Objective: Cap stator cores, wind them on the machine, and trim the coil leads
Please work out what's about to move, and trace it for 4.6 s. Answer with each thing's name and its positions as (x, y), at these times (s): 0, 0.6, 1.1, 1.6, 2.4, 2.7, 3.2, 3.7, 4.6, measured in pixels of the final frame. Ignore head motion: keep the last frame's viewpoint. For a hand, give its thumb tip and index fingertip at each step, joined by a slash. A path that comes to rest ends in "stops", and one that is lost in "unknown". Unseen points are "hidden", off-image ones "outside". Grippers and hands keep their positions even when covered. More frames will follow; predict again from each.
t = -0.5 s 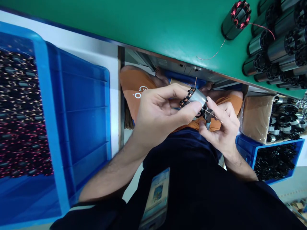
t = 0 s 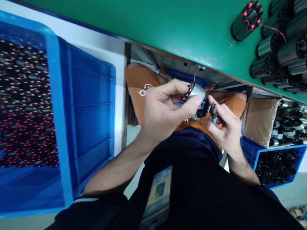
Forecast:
copper-wound stator: (195, 96) (17, 131) hidden hidden hidden hidden hidden hidden hidden
red-wound stator: (247, 21) (247, 21) (247, 21) (247, 21) (192, 112) (186, 117) (186, 112) (200, 103) (184, 86)
blue-handled wire cutters: (213, 114) (182, 124) (183, 130) (221, 131) (221, 126) (212, 127) (214, 121) (211, 120) (205, 105)
left hand: (203, 101)/(198, 103) (44, 122)/(35, 124) (64, 115)/(47, 115) (235, 42)/outside (209, 119)/(193, 115) (203, 122)/(188, 121) (205, 119)/(187, 115) (209, 107)/(201, 108) (194, 87)/(186, 92)
right hand: (206, 118)/(204, 99) (197, 123)/(195, 103) (195, 126)/(195, 110) (201, 127)/(196, 111) (204, 133)/(202, 105) (202, 132)/(193, 107) (206, 125)/(195, 107) (203, 121)/(202, 101) (199, 115)/(199, 96)

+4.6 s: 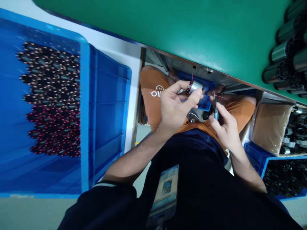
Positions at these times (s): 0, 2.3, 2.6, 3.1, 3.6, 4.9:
blue-handled wire cutters: (215, 109) outside hidden hidden hidden hidden
steel stator core: hidden hidden hidden hidden outside (305, 171)
left hand: (205, 91)/(196, 95) outside outside outside outside outside
right hand: (207, 117)/(207, 99) (272, 160)/(274, 157) (251, 155)/(255, 152) (252, 155)/(253, 155) outside outside/(304, 162)

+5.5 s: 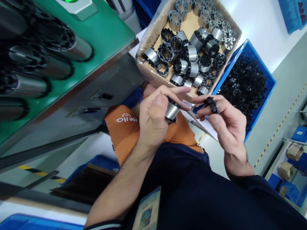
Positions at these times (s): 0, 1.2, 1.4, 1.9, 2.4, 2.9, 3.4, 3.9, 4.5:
steel stator core: (172, 111) (197, 107) (199, 108) (207, 108) outside hidden hidden hidden hidden
steel stator core: hidden (191, 124) (192, 125) (201, 124) (196, 89) (191, 51) (175, 119) (195, 111) (191, 115)
black plastic end cap: (212, 105) (203, 108) (206, 109) (213, 109) outside hidden hidden hidden hidden
black plastic end cap: hidden hidden hidden hidden hidden hidden hidden (203, 112) (198, 116)
black plastic end cap: hidden hidden hidden hidden hidden hidden hidden (213, 116) (208, 121)
left hand: (169, 86)/(183, 105) (200, 93)/(207, 98) (201, 94)/(212, 98) (208, 97)/(218, 101) (207, 16)/outside (223, 47)/(202, 52) (176, 105)/(179, 116) (194, 99)/(203, 100) (188, 102)/(199, 109)
right hand: (208, 118)/(195, 117) (197, 121)/(202, 100) (202, 124)/(209, 100) (203, 122)/(213, 99) (218, 107)/(217, 98) (222, 103)/(217, 100) (227, 97)/(223, 91) (195, 128)/(213, 106) (195, 131)/(210, 116)

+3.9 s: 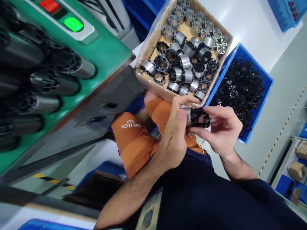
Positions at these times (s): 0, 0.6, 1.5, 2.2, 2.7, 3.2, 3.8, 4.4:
steel stator core: (187, 116) (183, 120) (188, 126) (179, 116) (185, 122) (181, 121) (202, 54) (208, 61)
black plastic end cap: (195, 116) (190, 120) (193, 126) hidden hidden (175, 122) hidden hidden
black plastic end cap: (205, 119) (199, 125) (201, 128) (198, 123) (190, 122) (200, 89) (209, 54) hidden
left hand: (184, 105)/(195, 105) (178, 109)/(192, 113) (186, 115)/(200, 120) (178, 108)/(187, 100) (179, 111)/(193, 116) (190, 118)/(195, 117) (170, 122)/(169, 105) (119, 167)/(125, 155)
right hand: (189, 132)/(203, 110) (188, 134)/(199, 121) (196, 139)/(195, 137) (190, 137)/(198, 115) (188, 135)/(189, 114) (184, 137)/(185, 126) (190, 65)/(195, 44) (203, 70)/(199, 56)

